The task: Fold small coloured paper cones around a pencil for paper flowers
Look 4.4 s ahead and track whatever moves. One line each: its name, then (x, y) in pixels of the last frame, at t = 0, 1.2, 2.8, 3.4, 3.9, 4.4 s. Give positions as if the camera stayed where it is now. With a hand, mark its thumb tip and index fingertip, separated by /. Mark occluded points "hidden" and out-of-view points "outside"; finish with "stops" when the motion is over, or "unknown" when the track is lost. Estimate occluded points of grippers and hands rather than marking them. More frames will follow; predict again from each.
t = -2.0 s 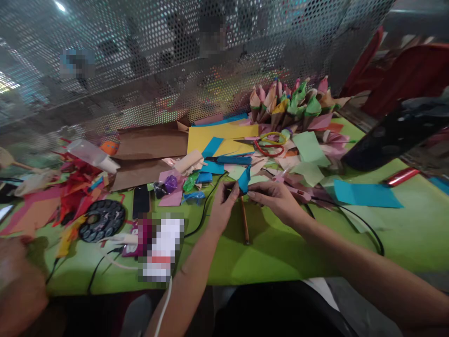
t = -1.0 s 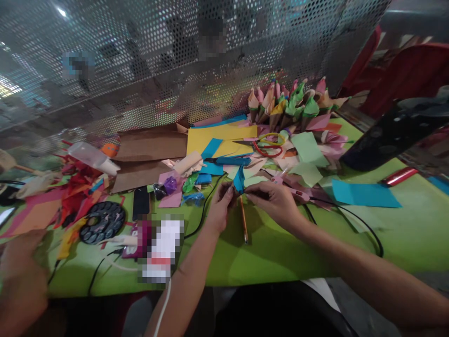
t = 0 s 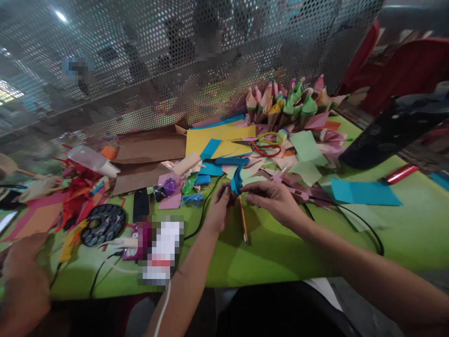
right hand: (244, 197)/(239, 193) (246, 197)/(239, 200) (244, 199)/(242, 203) (246, 198)/(242, 201) stops

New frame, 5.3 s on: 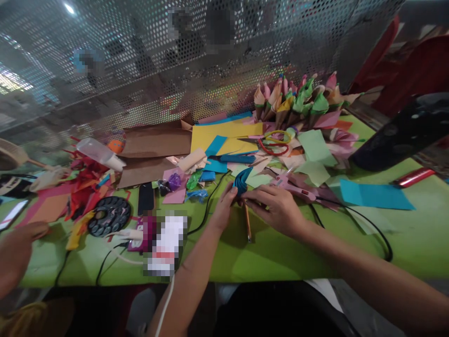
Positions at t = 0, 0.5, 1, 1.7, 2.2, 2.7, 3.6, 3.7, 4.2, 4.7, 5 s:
pink hot glue gun: (297, 189) (297, 189) (297, 189) (285, 187) (310, 182) (295, 193) (278, 193) (277, 194) (275, 195) (284, 191) (288, 185)
right hand: (247, 200)/(239, 200) (247, 201)/(239, 199) (278, 176)/(274, 172) (298, 198)/(290, 186) (311, 202)/(313, 191) (284, 203)/(278, 202) (268, 205)/(272, 206) (267, 206)/(270, 204) (267, 205)/(266, 202) (274, 203)/(280, 204) (282, 189)/(296, 202)

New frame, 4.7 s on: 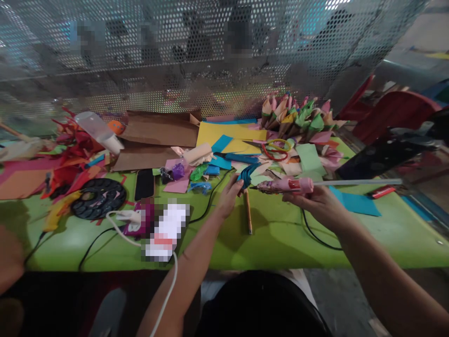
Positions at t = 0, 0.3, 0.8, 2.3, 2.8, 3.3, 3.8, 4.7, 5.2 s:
pink hot glue gun: (290, 186) (290, 183) (284, 191) (304, 197) stops
right hand: (281, 195)/(283, 199) (287, 185)/(294, 200) (280, 187)/(276, 189) (251, 187)/(248, 191) (251, 187)/(247, 191) (256, 186)/(249, 188) (253, 186)/(248, 188) (252, 190)/(249, 194) (253, 192)/(250, 194)

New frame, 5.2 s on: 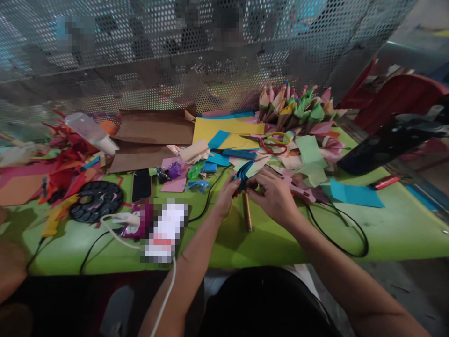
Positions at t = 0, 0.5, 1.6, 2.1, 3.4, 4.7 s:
folded blue paper cone: (243, 174) (242, 174) (231, 170) (237, 171) (234, 164) (250, 177)
left hand: (241, 178)/(242, 181) (240, 177)/(244, 177) (238, 186)/(236, 176) (250, 186)/(241, 176) (233, 174)/(231, 175) (247, 193)/(246, 180)
right hand: (251, 189)/(248, 192) (250, 188)/(248, 192) (266, 172)/(263, 175) (268, 172)/(262, 174) (268, 176)/(260, 176) (261, 178)/(255, 180)

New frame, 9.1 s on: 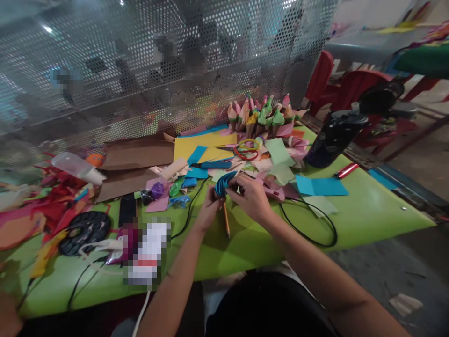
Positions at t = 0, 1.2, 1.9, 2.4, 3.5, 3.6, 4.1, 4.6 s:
folded blue paper cone: (222, 184) (205, 177) (209, 183) stops
left hand: (225, 198)/(220, 193) (212, 193)/(209, 189) (208, 187)/(201, 182) (233, 187)/(235, 188) (221, 187)/(219, 192) (218, 185)/(217, 191) (228, 192)/(225, 193) (222, 187)/(222, 192)
right hand: (228, 189)/(228, 193) (232, 183)/(232, 184) (235, 181)/(238, 184) (228, 189)/(240, 189) (224, 189)/(236, 186) (225, 188)/(236, 185) (223, 191)/(233, 188) (221, 191)/(232, 189)

